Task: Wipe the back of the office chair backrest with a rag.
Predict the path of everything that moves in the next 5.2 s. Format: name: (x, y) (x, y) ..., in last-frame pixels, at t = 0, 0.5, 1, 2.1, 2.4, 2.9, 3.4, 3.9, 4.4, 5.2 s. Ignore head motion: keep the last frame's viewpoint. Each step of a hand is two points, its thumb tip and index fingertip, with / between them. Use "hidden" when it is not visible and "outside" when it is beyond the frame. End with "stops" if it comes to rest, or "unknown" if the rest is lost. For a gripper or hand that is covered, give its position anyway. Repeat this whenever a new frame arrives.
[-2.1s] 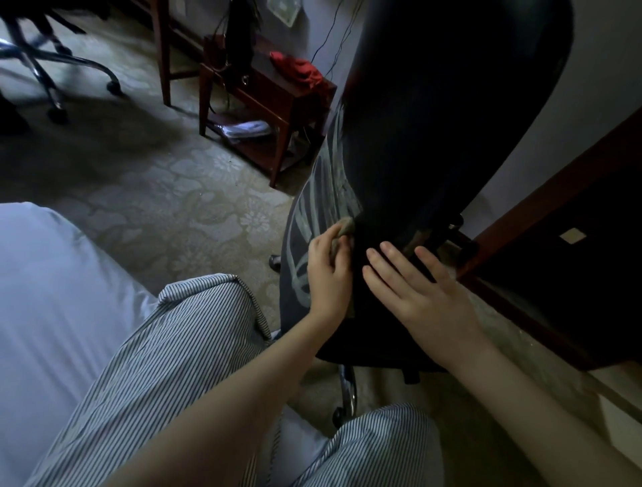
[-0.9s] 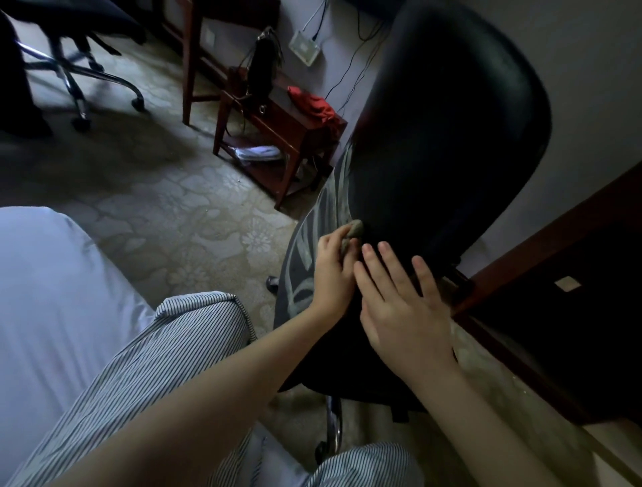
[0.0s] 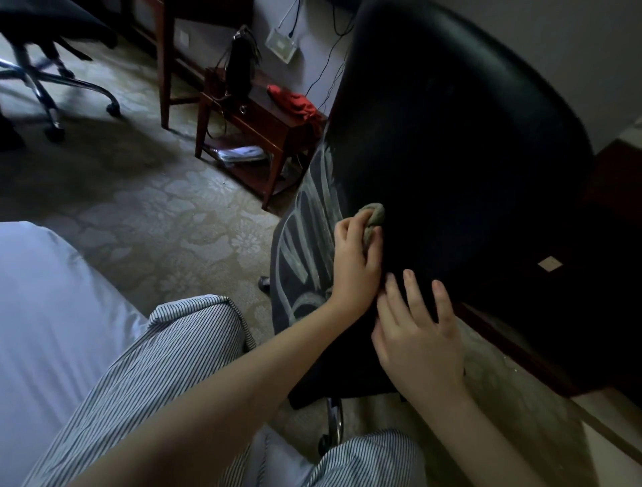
gray-beige rag: (371, 223) (314, 288) (371, 220) (387, 224) (359, 234) (333, 261) (407, 206) (358, 223) (324, 247) (355, 214)
black office chair: (421, 201) (429, 195) (434, 201) (462, 224) (463, 231) (469, 232) (476, 233) (458, 226) stops
left hand: (372, 230)/(370, 211) (318, 288)/(314, 278) (375, 229)/(370, 211) (396, 232)/(391, 217) (367, 242)/(360, 230) (343, 269)/(336, 253) (421, 223)/(418, 198) (369, 238)/(361, 219) (331, 251)/(325, 238) (363, 225)/(356, 210)
right hand: (385, 316)/(396, 293) (357, 283)/(361, 255) (382, 294)/(398, 251) (411, 316)/(414, 284) (413, 314)/(415, 282) (416, 320)/(417, 286) (425, 281)/(424, 274) (400, 256)/(402, 216) (399, 254)/(401, 213) (416, 267)/(418, 230)

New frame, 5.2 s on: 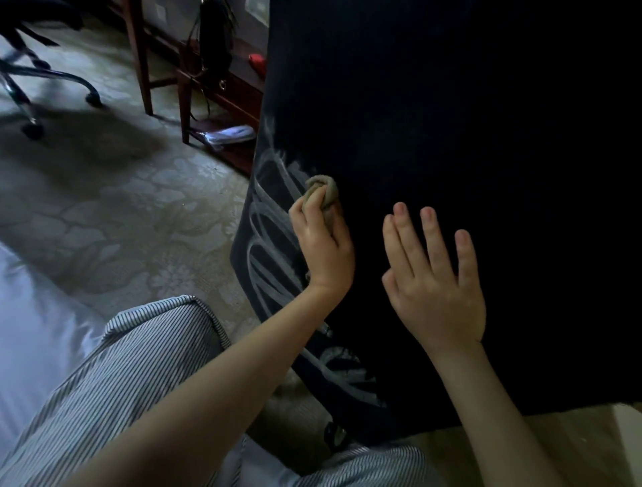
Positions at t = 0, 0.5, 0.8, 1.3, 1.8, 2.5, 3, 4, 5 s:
gray-beige rag: (323, 194) (291, 221) (392, 141) (323, 177) (269, 236) (339, 154) (299, 206) (336, 154) (297, 163)
black office chair: (446, 201) (461, 199) (464, 199) (451, 184) (433, 181) (451, 184) (449, 188) (449, 193) (450, 203)
left hand: (332, 208)/(325, 189) (297, 225)/(289, 210) (407, 166)/(402, 128) (344, 197)/(325, 167) (272, 237)/(265, 228) (352, 178)/(342, 141) (316, 219)/(298, 197) (348, 178)/(341, 141) (310, 182)/(290, 157)
right hand: (396, 257)/(395, 210) (395, 255)/(393, 209) (409, 271)/(410, 230) (374, 214)/(365, 171) (348, 209)/(341, 169) (370, 233)/(370, 193) (357, 221)/(342, 178) (362, 247)/(358, 205) (372, 253)/(360, 216)

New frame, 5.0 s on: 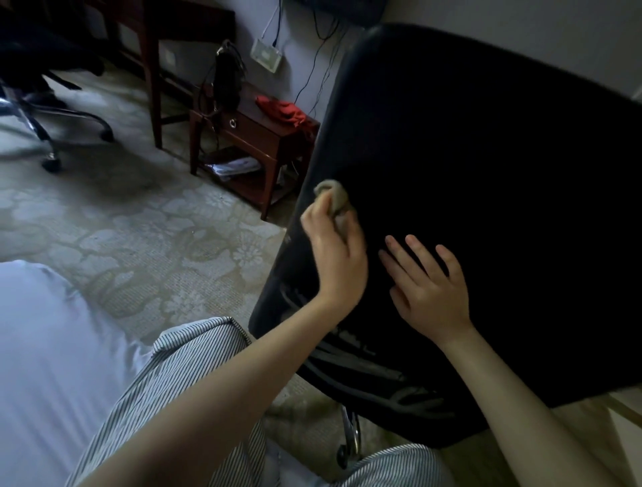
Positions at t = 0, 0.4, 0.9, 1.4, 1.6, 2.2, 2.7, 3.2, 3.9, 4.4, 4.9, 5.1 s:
gray-beige rag: (333, 201) (310, 159) (271, 239) (294, 212) (292, 217) (269, 235) (277, 230) (248, 272) (261, 268) (292, 253) (262, 287) (257, 299)
black office chair: (456, 231) (447, 228) (424, 211) (402, 202) (385, 204) (352, 209) (347, 209) (349, 211) (352, 215) (354, 226) (345, 227) (346, 227)
left hand: (344, 216)/(327, 196) (327, 166)/(313, 146) (276, 241)/(271, 234) (305, 218)/(293, 204) (301, 222)/(291, 207) (272, 240)/(265, 230) (281, 234)/(274, 225) (248, 270)/(247, 267) (262, 267)/(260, 263) (302, 261)/(296, 248) (267, 289)/(264, 285) (258, 299)/(257, 299)
right hand: (394, 272)/(384, 242) (385, 244)/(375, 209) (370, 235)/(359, 203) (340, 235)/(330, 205) (321, 254)/(312, 221) (314, 252)/(307, 221) (313, 251)/(307, 221) (312, 254)/(307, 225) (310, 255)/(309, 231) (319, 268)/(317, 245) stops

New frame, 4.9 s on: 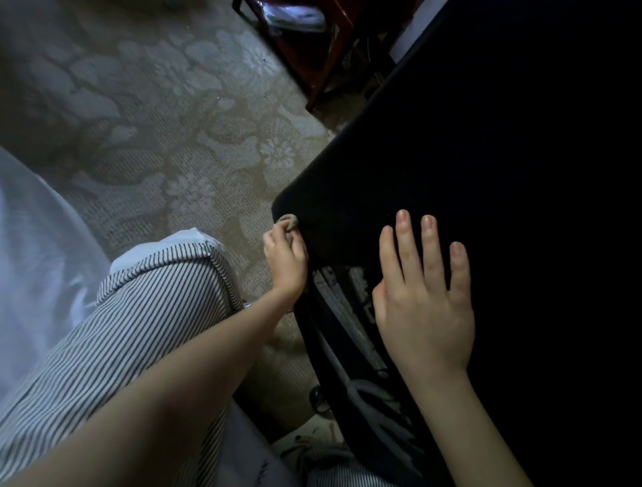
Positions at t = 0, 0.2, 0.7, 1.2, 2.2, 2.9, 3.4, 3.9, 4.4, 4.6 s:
gray-beige rag: (289, 226) (276, 237) (295, 237) (383, 214) (278, 278) (345, 238) (394, 240) (305, 267) (289, 284) (305, 275)
black office chair: (476, 216) (478, 218) (485, 213) (494, 221) (482, 221) (490, 226) (505, 234) (499, 235) (498, 238) (502, 241)
left hand: (294, 232)/(291, 224) (279, 239)/(278, 235) (300, 239)/(298, 230) (396, 237)/(396, 211) (282, 275)/(281, 272) (350, 240)/(349, 224) (402, 262)/(403, 236) (311, 276)/(310, 260) (293, 285)/(292, 277) (309, 275)/(307, 263)
right hand: (393, 273)/(404, 220) (390, 270)/(402, 217) (390, 272)/(401, 218) (400, 283)/(409, 245) (400, 299)/(411, 243) (409, 315)/(422, 260) (433, 315)/(443, 269) (429, 321)/(433, 253) (409, 301)/(419, 234) (415, 315)/(423, 261)

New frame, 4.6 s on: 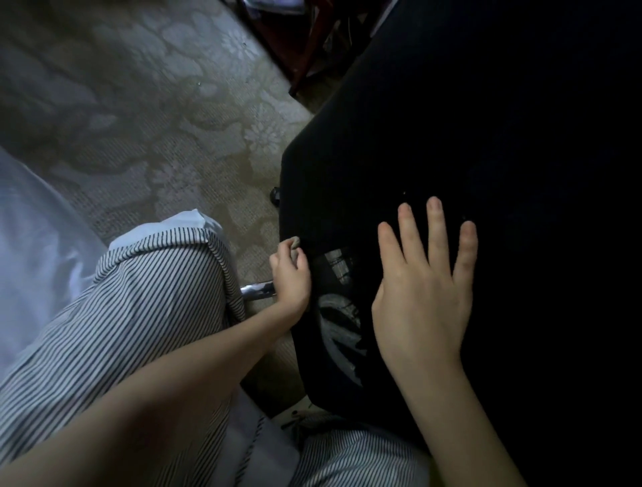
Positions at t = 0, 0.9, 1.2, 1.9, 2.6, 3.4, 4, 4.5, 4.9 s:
gray-beige rag: (294, 250) (361, 165) (460, 175) (507, 176) (302, 260) (358, 273) (331, 283) (282, 320) (296, 312)
black office chair: (469, 196) (494, 204) (546, 210) (597, 248) (483, 238) (509, 235) (501, 242) stops
left hand: (298, 250)/(295, 239) (363, 169)/(363, 151) (462, 206)/(477, 166) (505, 216)/(527, 180) (309, 266)/(305, 251) (368, 282)/(367, 260) (337, 293)/(337, 271) (285, 321)/(280, 312) (302, 316)/(299, 301)
right hand: (395, 270)/(401, 221) (399, 288)/(402, 239) (456, 284)/(455, 236) (496, 309)/(496, 246) (410, 306)/(421, 254) (398, 318)/(409, 277) (394, 409)/(422, 332) (406, 424)/(401, 364) (397, 404)/(378, 351)

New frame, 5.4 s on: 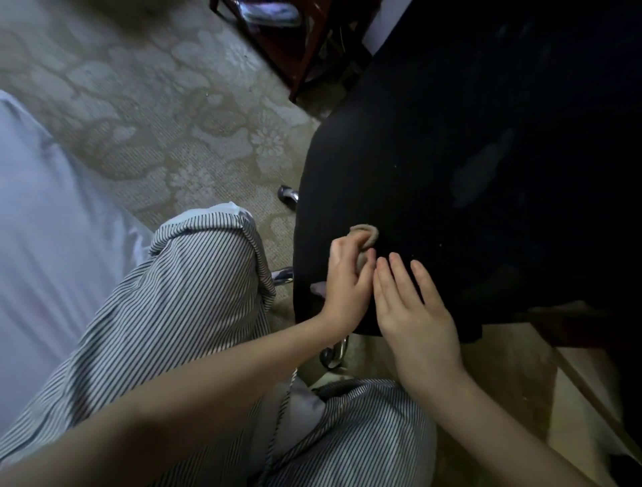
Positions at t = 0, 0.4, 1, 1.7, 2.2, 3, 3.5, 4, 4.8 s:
gray-beige rag: (363, 244) (329, 278) (347, 271) (372, 259) outside (606, 274) outside (420, 137) (532, 342)
black office chair: (471, 156) (466, 153) (456, 155) (549, 137) outside (632, 169) (606, 166) (568, 156) (573, 160)
left hand: (371, 250)/(373, 233) (336, 283)/(337, 267) (284, 291)/(286, 291) (374, 256)/(372, 245) outside outside outside (425, 141)/(428, 127) (547, 358)/(579, 351)
right hand: (397, 308)/(395, 264) (408, 313)/(411, 260) (408, 309)/(407, 260) (468, 311)/(483, 245) (636, 325)/outside (600, 315)/outside (562, 355)/outside (535, 326)/(601, 191) (621, 338)/(614, 288)

